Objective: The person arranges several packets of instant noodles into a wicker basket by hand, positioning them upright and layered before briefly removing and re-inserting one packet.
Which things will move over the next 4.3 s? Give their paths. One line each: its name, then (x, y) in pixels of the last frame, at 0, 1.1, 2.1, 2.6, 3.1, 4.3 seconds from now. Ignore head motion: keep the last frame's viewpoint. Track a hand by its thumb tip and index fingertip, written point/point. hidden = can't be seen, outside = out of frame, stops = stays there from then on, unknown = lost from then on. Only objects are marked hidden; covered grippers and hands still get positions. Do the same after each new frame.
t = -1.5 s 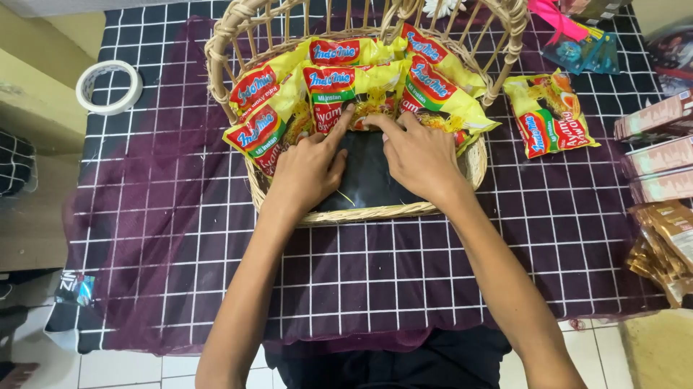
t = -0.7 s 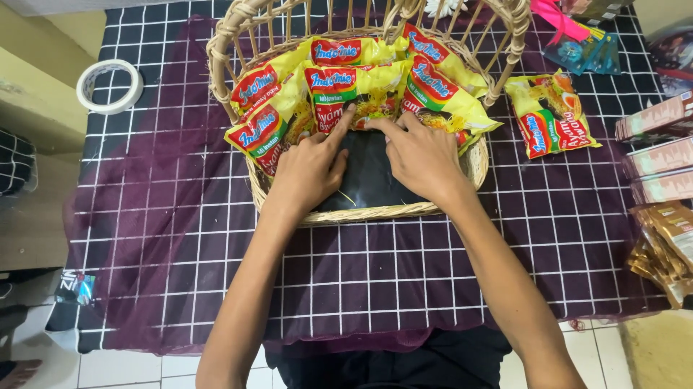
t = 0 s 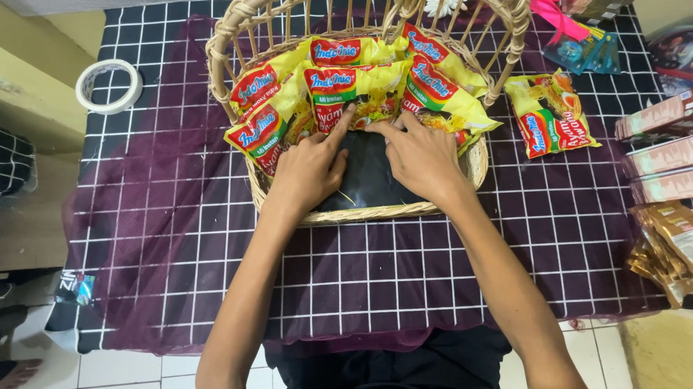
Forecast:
left hand: (344, 157)/(352, 108) (343, 156)/(352, 109) (336, 143)/(343, 123) (336, 140)/(334, 126) (337, 140)/(319, 162) (353, 144)/(348, 123)
right hand: (393, 141)/(369, 131) (393, 146)/(370, 130) (389, 145)/(385, 129) (387, 132)/(379, 109) (400, 122)/(407, 150) (378, 134)/(375, 118)

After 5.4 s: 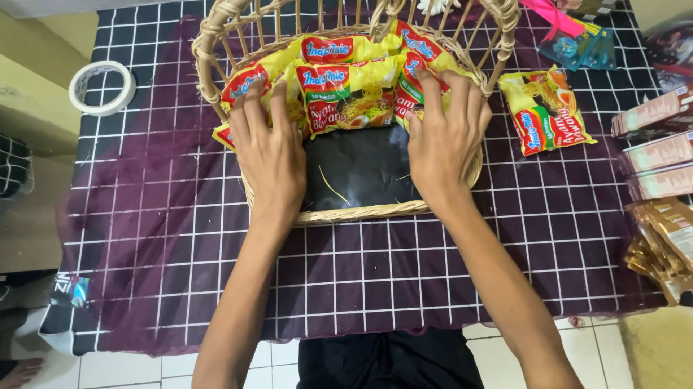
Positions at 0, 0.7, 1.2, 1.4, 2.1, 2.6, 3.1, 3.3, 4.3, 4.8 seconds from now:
left hand: (277, 115)/(278, 83) (347, 151)/(340, 122) (342, 151)/(334, 136) (341, 150)/(331, 144) (342, 149)/(335, 135) (342, 150)/(336, 125) (345, 156)/(340, 129) (346, 159)/(344, 129) (350, 165)/(353, 134) (356, 166)/(353, 130)
right hand: (408, 119)/(420, 73) (385, 127)/(361, 115) (390, 135)/(364, 137) (390, 133)/(365, 135) (386, 140)/(352, 138) (388, 142)/(353, 133) (386, 145)/(360, 130) (386, 142)/(360, 130) (381, 139)/(368, 128) (377, 143)/(363, 128)

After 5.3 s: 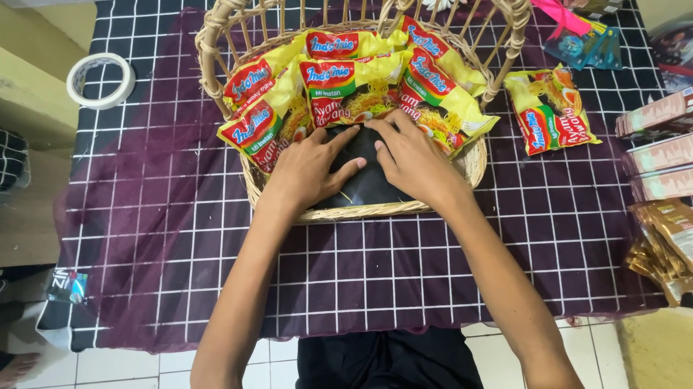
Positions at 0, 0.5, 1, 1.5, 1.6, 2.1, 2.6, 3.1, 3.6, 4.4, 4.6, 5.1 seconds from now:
left hand: (360, 162)/(358, 129) (360, 163)/(357, 126) (357, 160)/(358, 111) stops

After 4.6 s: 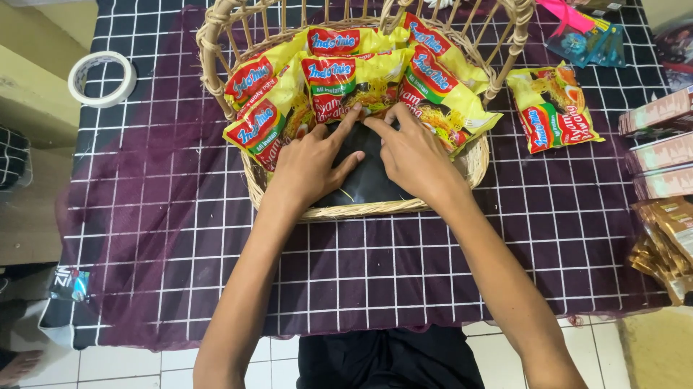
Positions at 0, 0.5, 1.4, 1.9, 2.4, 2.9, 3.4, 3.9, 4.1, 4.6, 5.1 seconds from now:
right hand: (391, 144)/(367, 127) (389, 142)/(367, 125) (385, 133)/(365, 116) (385, 139)/(366, 120) (384, 137)/(367, 122) (378, 134)/(384, 135) (375, 141)/(384, 146) (381, 138)/(370, 118) (380, 135)/(367, 118) (384, 135)/(365, 115) (383, 140)/(367, 128)

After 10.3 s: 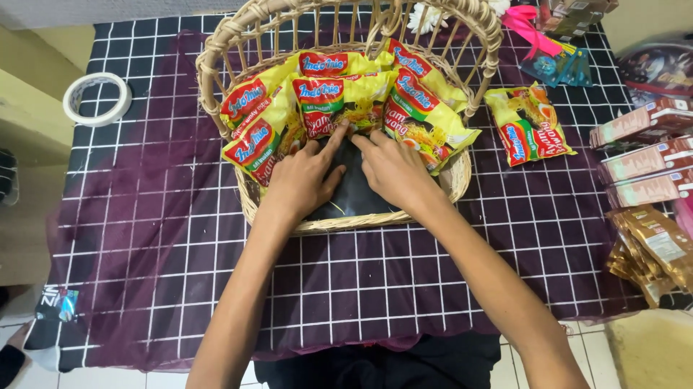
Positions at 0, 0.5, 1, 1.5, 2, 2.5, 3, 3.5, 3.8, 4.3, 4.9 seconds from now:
left hand: (341, 171)/(345, 123) (341, 172)/(345, 123) (342, 168)/(345, 123) (343, 162)/(344, 129) (345, 166)/(333, 163) (343, 164)/(336, 160) stops
right hand: (367, 153)/(354, 140) (363, 149)/(355, 137) (362, 159)/(365, 149) (362, 150)/(371, 152) (366, 150)/(377, 157) (364, 147)/(369, 149) stops

